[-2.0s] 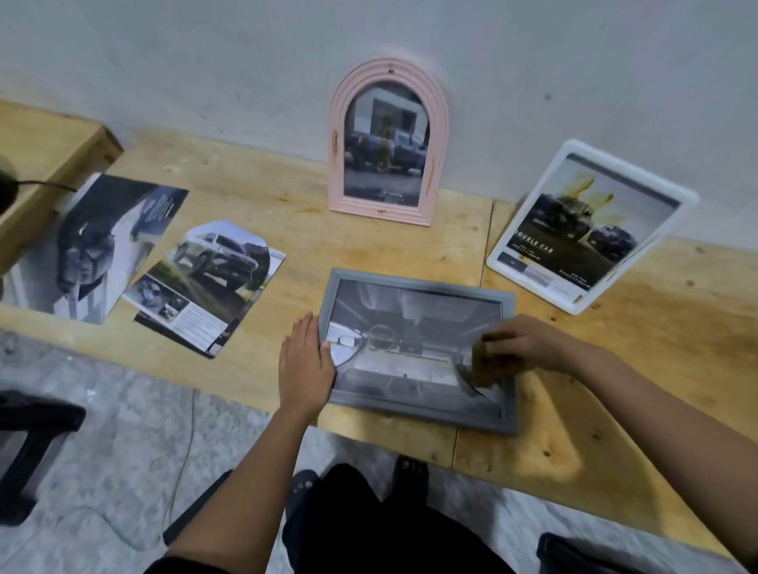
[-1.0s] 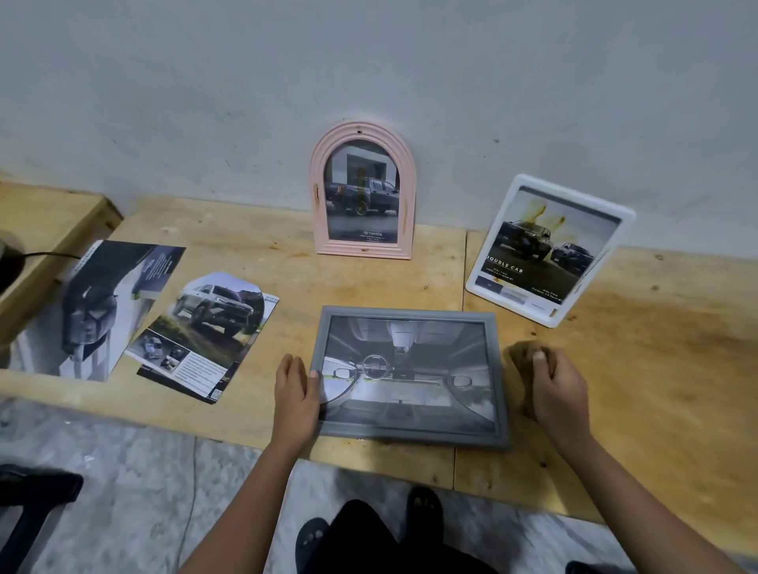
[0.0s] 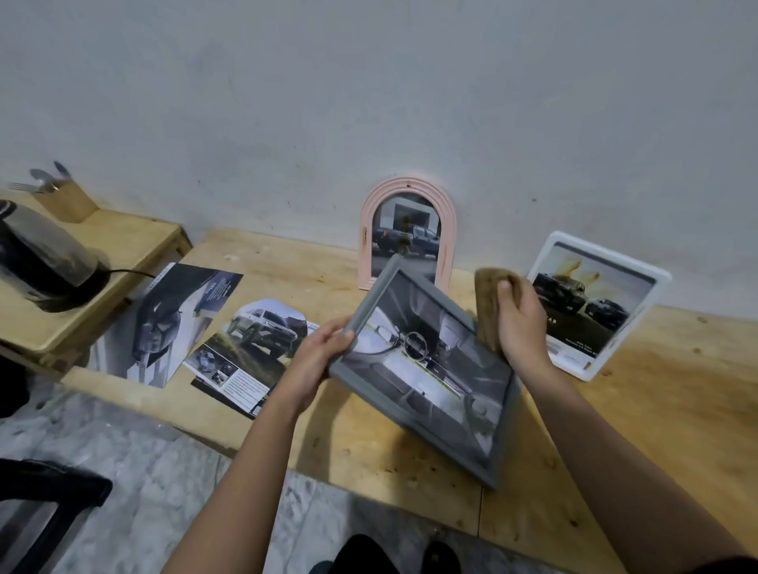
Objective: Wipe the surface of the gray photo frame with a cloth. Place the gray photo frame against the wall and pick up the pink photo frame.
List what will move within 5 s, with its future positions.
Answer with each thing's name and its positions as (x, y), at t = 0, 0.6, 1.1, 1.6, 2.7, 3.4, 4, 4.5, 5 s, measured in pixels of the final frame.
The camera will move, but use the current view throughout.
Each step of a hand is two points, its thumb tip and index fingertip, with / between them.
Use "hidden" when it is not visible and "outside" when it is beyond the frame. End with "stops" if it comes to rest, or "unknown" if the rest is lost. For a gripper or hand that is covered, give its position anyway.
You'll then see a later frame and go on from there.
gray rectangular photo frame: (426, 365) (433, 344) (456, 328) (440, 387) (401, 372) (278, 232) (290, 212) stops
brown cloth: (493, 302) (474, 241) (563, 347) (530, 420) (596, 434) stops
left hand: (355, 333)/(361, 318) (430, 236)/(430, 238) (324, 246)/(357, 265) (349, 311)/(368, 331) (330, 290)/(339, 313) (209, 180)/(224, 197) (227, 168)/(231, 184) (226, 169)/(238, 185) (248, 190)/(253, 187)
right hand: (504, 278)/(494, 275) (443, 257)/(443, 229) (552, 317)/(563, 307) (523, 387)/(533, 381) (485, 384)/(494, 369) (337, 249)/(347, 240) (349, 225)/(357, 226) (345, 240)/(357, 230) (347, 268)/(348, 252)

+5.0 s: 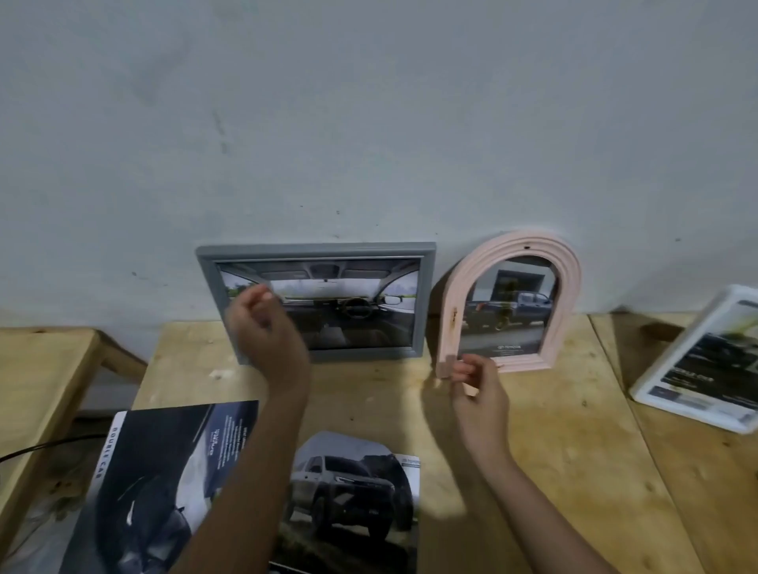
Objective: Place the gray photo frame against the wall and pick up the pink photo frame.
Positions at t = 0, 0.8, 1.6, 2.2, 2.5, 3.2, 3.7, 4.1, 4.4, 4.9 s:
pink arched photo frame: (508, 305) (558, 347) (574, 527) (566, 514) stops
brown arched backing board: hidden hidden (623, 561) outside outside outside (736, 570) outside outside outside
arched dark pickup truck photo: (508, 307) (576, 359) hidden hidden hidden hidden outside stops
left hand: (265, 296)/(268, 287) (511, 290)/(513, 296) (508, 490)/(500, 469) outside outside outside/(505, 573) outside/(500, 560) outside/(489, 550) outside/(486, 552) outside/(491, 554)
right hand: (457, 380)/(456, 360) (633, 399)/(631, 384) outside outside/(493, 532) (557, 568)/(495, 526) outside/(479, 519) (638, 476)/(647, 436) outside outside outside

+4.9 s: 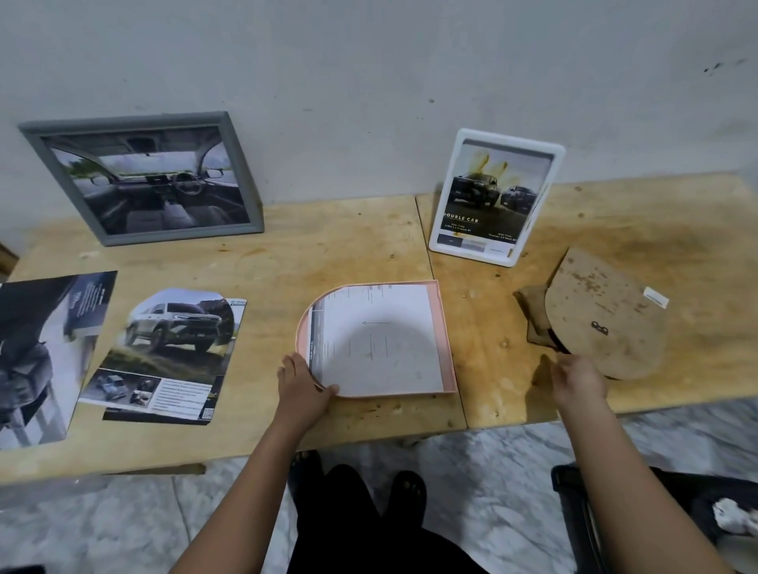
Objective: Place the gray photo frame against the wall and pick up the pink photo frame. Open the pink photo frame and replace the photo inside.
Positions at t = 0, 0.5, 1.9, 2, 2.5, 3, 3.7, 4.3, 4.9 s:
arched dark pickup truck photo: (375, 340) (374, 341) outside outside (6, 352) (19, 370) (9, 371) stops
arched white pickup truck photo: (162, 353) (162, 353) (162, 353) (162, 353) (162, 353) (162, 353) (174, 354) (203, 320) (379, 331)
left hand: (337, 385)/(299, 361) (338, 382)/(295, 353) outside outside outside outside (50, 373)/(28, 357) (82, 340)/(88, 331) (316, 329)/(311, 308)
right hand: (560, 354)/(564, 349) (402, 356)/(431, 335) (27, 399)/(9, 384) outside (15, 312)/outside (47, 350)/(58, 343) (177, 353)/(230, 326) (212, 289)/(210, 285) (367, 389)/(355, 363)

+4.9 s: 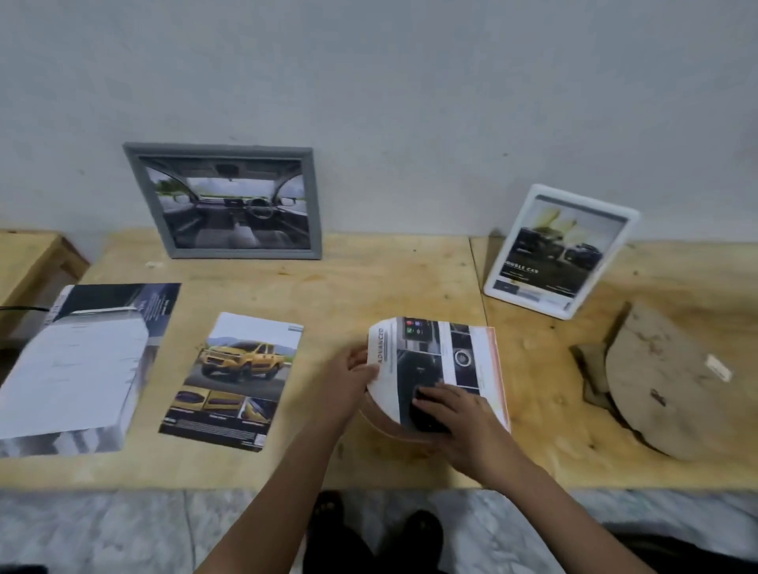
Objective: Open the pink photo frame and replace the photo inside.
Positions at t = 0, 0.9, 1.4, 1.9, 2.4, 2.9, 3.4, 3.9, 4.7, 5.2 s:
brown arched backing board: (668, 381) (668, 381) (664, 382) (662, 365) (478, 379) (449, 382) (429, 381) stops
arched white pickup truck photo: (432, 373) (417, 384) (386, 374) (386, 374) (386, 374) hidden hidden hidden hidden hidden
left hand: (378, 368)/(372, 345) (493, 368)/(484, 347) (649, 419)/(649, 424) (631, 380)/(624, 365) (401, 379)/(404, 383) (379, 388)/(363, 365) (384, 391)/(356, 371) (419, 418)/(388, 347) (418, 420)/(381, 341) (419, 418)/(382, 342)
right hand: (430, 437)/(415, 407) (583, 359)/(575, 345) (680, 357)/(685, 337) (688, 359)/(690, 347) (532, 385)/(550, 384) (508, 390)/(520, 393) (491, 388)/(499, 387) (469, 414)/(458, 351) (453, 425)/(461, 341) (446, 422)/(459, 341)

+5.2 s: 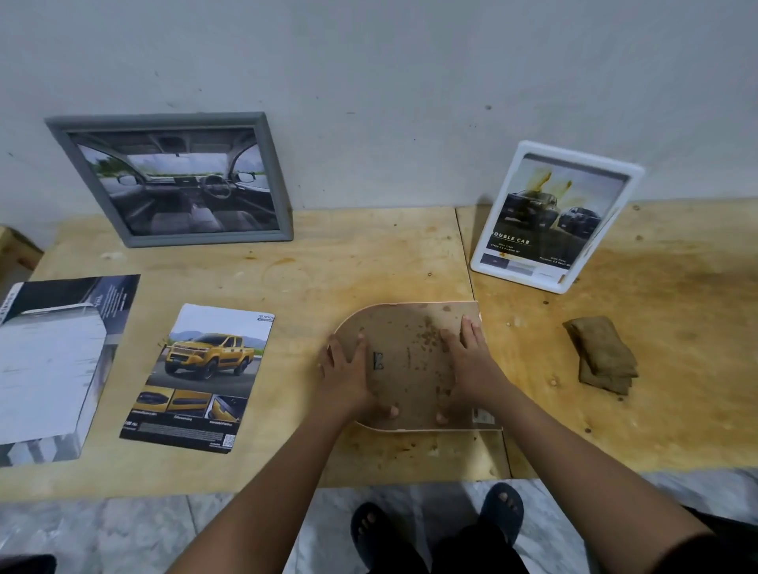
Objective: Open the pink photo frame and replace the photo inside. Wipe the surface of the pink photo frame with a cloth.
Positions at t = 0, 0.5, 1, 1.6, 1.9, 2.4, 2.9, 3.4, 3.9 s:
pink arched photo frame: (412, 366) (412, 366) (412, 366) (412, 366) (412, 366) (413, 371) (427, 332) (431, 361) (423, 378)
brown arched backing board: (412, 366) (413, 366) (413, 366) (412, 364) (412, 367) (413, 371) (427, 332) hidden hidden
arched white pickup truck photo: hidden hidden hidden hidden hidden hidden hidden (426, 348) (416, 371)
left hand: (400, 408)/(359, 328) (398, 410)/(360, 328) (399, 409)/(368, 325) (400, 407)/(371, 323) (393, 410)/(372, 326) (346, 378)/(333, 363) (342, 343)/(332, 322) (336, 348)/(351, 335) (342, 389)/(352, 371)
right hand: (429, 411)/(444, 322) (464, 417)/(447, 344) (466, 388)/(438, 316) (468, 389)/(440, 317) (465, 406)/(440, 329) (453, 408)/(490, 370) (477, 356)/(511, 332) (527, 382)/(519, 365) (506, 382)/(497, 369)

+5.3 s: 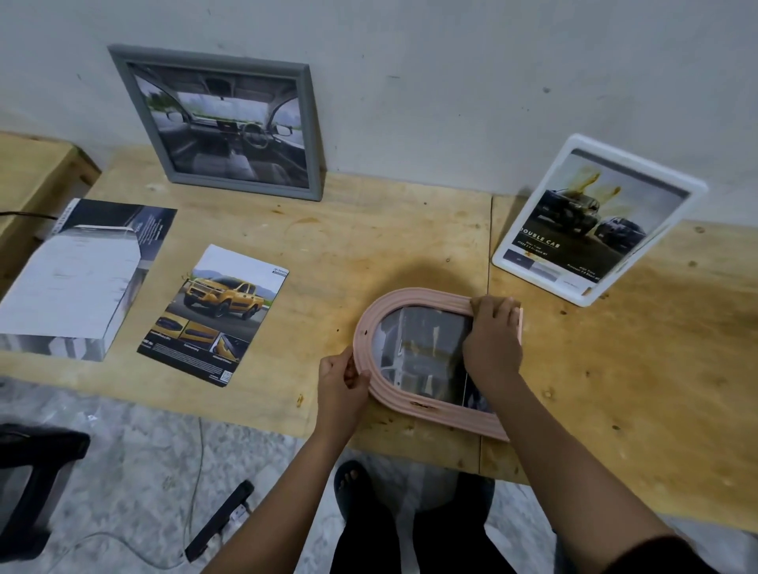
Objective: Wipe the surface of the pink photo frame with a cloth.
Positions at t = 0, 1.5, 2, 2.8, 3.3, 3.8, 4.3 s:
brown cloth: hidden (354, 359) (354, 355) (376, 411) (443, 427) (494, 440) (475, 423)
left hand: (363, 369)/(360, 345) (355, 384)/(357, 376) (362, 318)/(370, 309) (363, 314)/(366, 306) (364, 312)/(367, 306) (363, 314)/(367, 306) (360, 339)/(374, 317)
right hand: (482, 331)/(482, 303) (375, 359)/(345, 347) (357, 360)/(346, 334) (382, 409)/(370, 386) (454, 427)/(433, 402) (498, 421)/(475, 399) (498, 388)/(466, 376)

